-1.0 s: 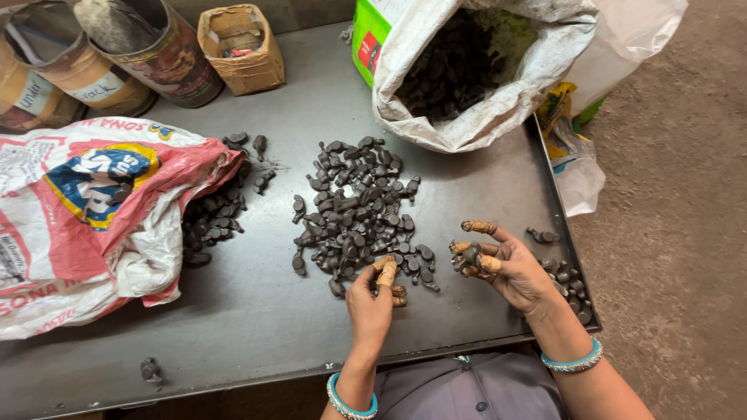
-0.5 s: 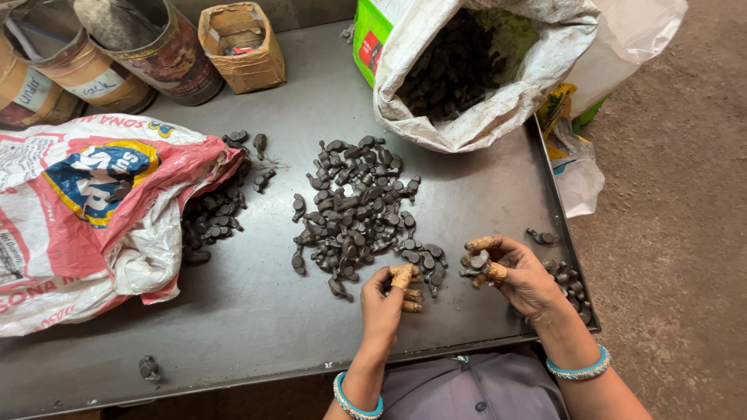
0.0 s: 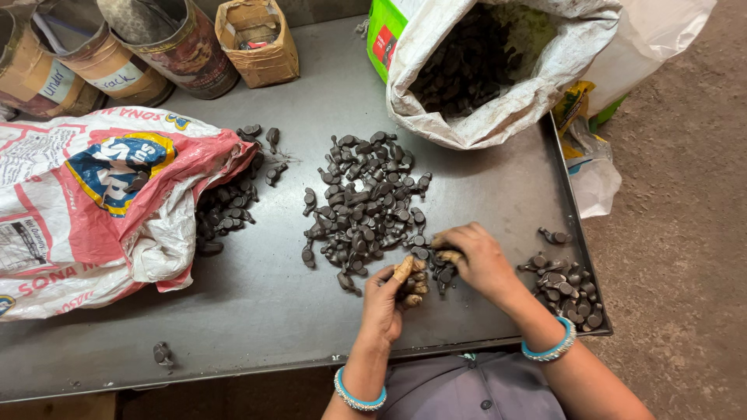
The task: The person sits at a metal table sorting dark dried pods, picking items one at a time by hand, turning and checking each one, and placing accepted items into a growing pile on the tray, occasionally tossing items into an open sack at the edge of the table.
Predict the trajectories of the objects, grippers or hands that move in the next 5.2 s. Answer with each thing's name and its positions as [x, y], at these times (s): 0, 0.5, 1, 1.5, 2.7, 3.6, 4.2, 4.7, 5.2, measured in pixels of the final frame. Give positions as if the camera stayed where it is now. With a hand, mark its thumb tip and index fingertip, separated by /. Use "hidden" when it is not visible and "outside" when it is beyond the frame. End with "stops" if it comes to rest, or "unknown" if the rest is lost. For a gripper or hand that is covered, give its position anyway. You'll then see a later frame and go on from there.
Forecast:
handful of dark pods: [405, 288] [404, 279] [403, 285] [424, 298] [415, 283] [426, 301] [386, 294] [413, 297] [388, 305]
small bunch of dark pods: [441, 259] [479, 272] [490, 266] [457, 279] hidden hidden hidden hidden hidden
dark dried pod: hidden hidden hidden hidden [480, 250] [445, 286] hidden hidden hidden
left hand: [405, 263]/[415, 262] [421, 275]/[416, 243] [418, 283]/[416, 253] [411, 267]/[434, 274] [431, 276]/[422, 262] [410, 267]/[438, 271] [379, 265]/[396, 269] [394, 264]/[424, 269] [391, 271]/[399, 268]
right hand: [444, 255]/[437, 238] [483, 278]/[479, 257] [497, 255]/[473, 251] [451, 278]/[447, 266] [485, 255]/[488, 231] [462, 278]/[449, 269] [449, 250]/[447, 230] [446, 273]/[436, 260] [442, 267]/[437, 251]

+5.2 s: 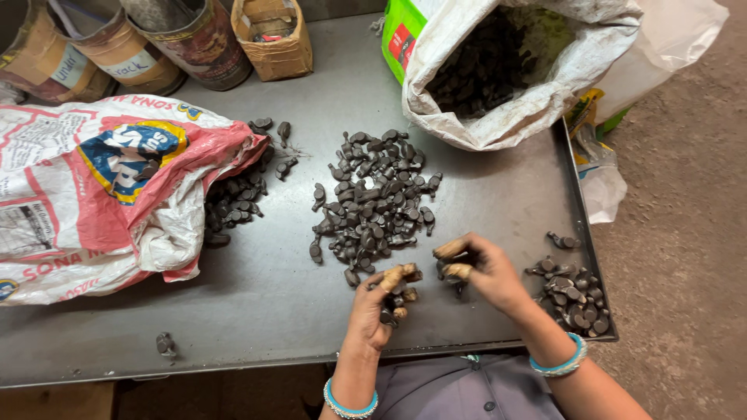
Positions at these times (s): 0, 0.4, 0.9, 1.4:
handful of dark pods: [392, 304] [433, 307] [432, 307] [448, 228]
small bunch of dark pods: [452, 270] [460, 269] [468, 278] [462, 287]
left hand: [396, 270]/[405, 267] [447, 283]/[446, 286] [431, 270]/[445, 281] [436, 185]/[459, 200]
right hand: [448, 268]/[443, 251] [472, 268]/[467, 251] [474, 270]/[462, 260] [473, 294]/[459, 271]

